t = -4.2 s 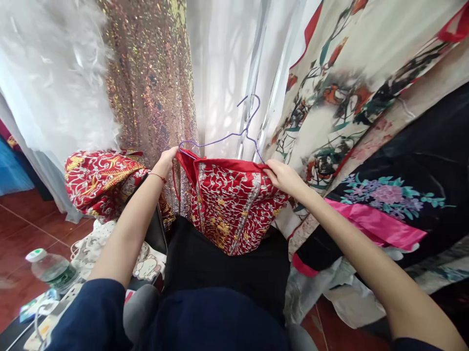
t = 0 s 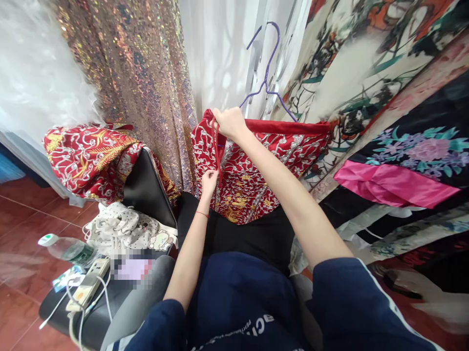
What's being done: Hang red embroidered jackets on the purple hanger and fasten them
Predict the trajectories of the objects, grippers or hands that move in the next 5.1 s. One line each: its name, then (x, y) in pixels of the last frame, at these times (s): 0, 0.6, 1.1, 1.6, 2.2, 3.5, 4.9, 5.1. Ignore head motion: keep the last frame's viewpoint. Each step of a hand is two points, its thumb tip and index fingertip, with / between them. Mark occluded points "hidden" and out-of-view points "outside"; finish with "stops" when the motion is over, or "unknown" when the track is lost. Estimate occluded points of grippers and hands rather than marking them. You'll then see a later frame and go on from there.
red embroidered skirt: (253, 172) (256, 171) (254, 173) (252, 173) (261, 174) (266, 164) (247, 173) (248, 170)
purple wire hanger: (264, 94) (265, 92) (265, 91) (265, 92) (267, 93) (262, 86) (252, 93) (255, 93)
left hand: (217, 171)/(217, 174) (224, 161)/(221, 164) (224, 133)/(216, 121) (223, 130)/(217, 133) (235, 131)/(225, 138) (224, 104)/(232, 103) (189, 101)/(193, 112) (189, 96)/(193, 109)
right hand: (215, 118)/(216, 117) (217, 119)/(217, 118) (212, 119)/(215, 118) (213, 122)/(212, 105) (218, 166)/(221, 171) (232, 113)/(233, 108) (310, 131)/(310, 141) (318, 101)/(315, 120)

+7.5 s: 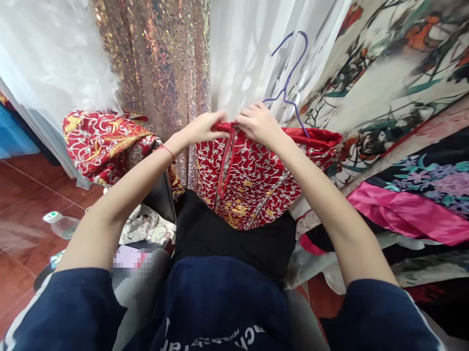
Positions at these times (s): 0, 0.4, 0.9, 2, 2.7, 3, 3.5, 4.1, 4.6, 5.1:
red embroidered skirt: (255, 177) (252, 182) (263, 177) (268, 178) (270, 177) (271, 177) (266, 175) (266, 174) (266, 175) (261, 176)
left hand: (226, 137)/(227, 130) (230, 134)/(227, 135) (236, 140)/(233, 142) (241, 141)/(235, 145) (239, 140)/(235, 144) (241, 138)/(235, 143) (220, 181)/(220, 180) (222, 183)/(226, 180) (224, 185)/(225, 188) (226, 156)/(227, 154)
right hand: (234, 125)/(232, 127) (233, 125)/(230, 121) (222, 185)/(221, 184) (228, 179)/(230, 181) (232, 176)/(233, 182) (232, 175)/(232, 180) (223, 173)/(222, 177) (226, 148)/(224, 153) (229, 134)/(231, 144) (230, 153)/(227, 158)

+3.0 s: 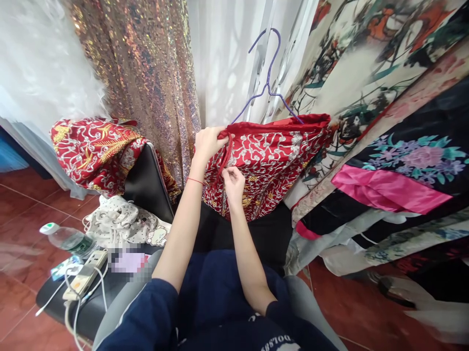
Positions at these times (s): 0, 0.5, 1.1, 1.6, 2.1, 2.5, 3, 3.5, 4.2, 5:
red embroidered skirt: (262, 168) (257, 167) (257, 165) (257, 166) (251, 167) stops
left hand: (230, 133)/(225, 138) (214, 177)/(215, 176) (217, 179)/(220, 175) (218, 180)/(220, 183) (217, 151)/(217, 150) (219, 149)/(224, 154) unknown
right hand: (224, 169)/(225, 174) (216, 168)/(215, 173) (216, 144)/(215, 149) (218, 130)/(220, 139) (220, 148)/(218, 153) (221, 153)/(221, 156) (224, 159)/(223, 157) (219, 174)/(229, 184) (221, 143)/(223, 153) (214, 154)/(217, 164)

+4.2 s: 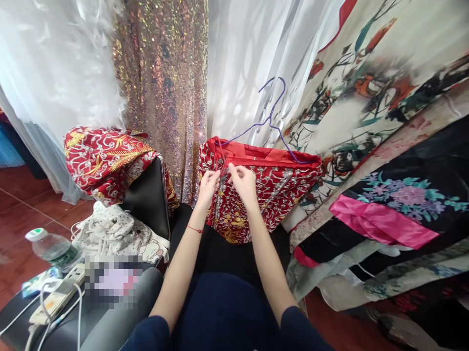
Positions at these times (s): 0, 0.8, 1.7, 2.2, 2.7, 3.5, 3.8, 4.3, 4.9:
left hand: (222, 169)/(216, 179) (221, 170)/(215, 175) (227, 163)/(227, 163) (209, 147)/(209, 148) (212, 154)/(218, 156) (229, 165)/(226, 164) (230, 167)/(225, 167) (228, 156)/(224, 157) (213, 142)/(212, 145)
right hand: (229, 163)/(230, 172) (222, 173)/(223, 182) (231, 161)/(228, 163) (242, 150)/(239, 156) (247, 148)/(242, 158) (228, 156)/(222, 155) (227, 161)/(221, 159) (233, 157)/(228, 156) (249, 147)/(244, 147)

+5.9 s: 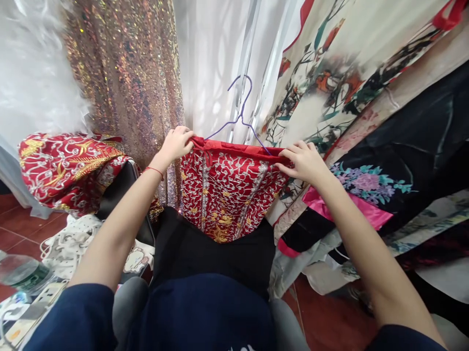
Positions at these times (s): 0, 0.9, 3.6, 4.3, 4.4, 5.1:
red embroidered skirt: (231, 189) (227, 190) (226, 179) stops
red and gold embroidered jacket: (70, 172) (70, 172) (70, 171) (153, 187) (159, 191) (153, 179)
right hand: (276, 163)/(277, 158) (274, 151)/(270, 157) (96, 168)/(82, 156) (150, 156)/(148, 145) (145, 164)/(144, 152) (148, 134)/(150, 134)

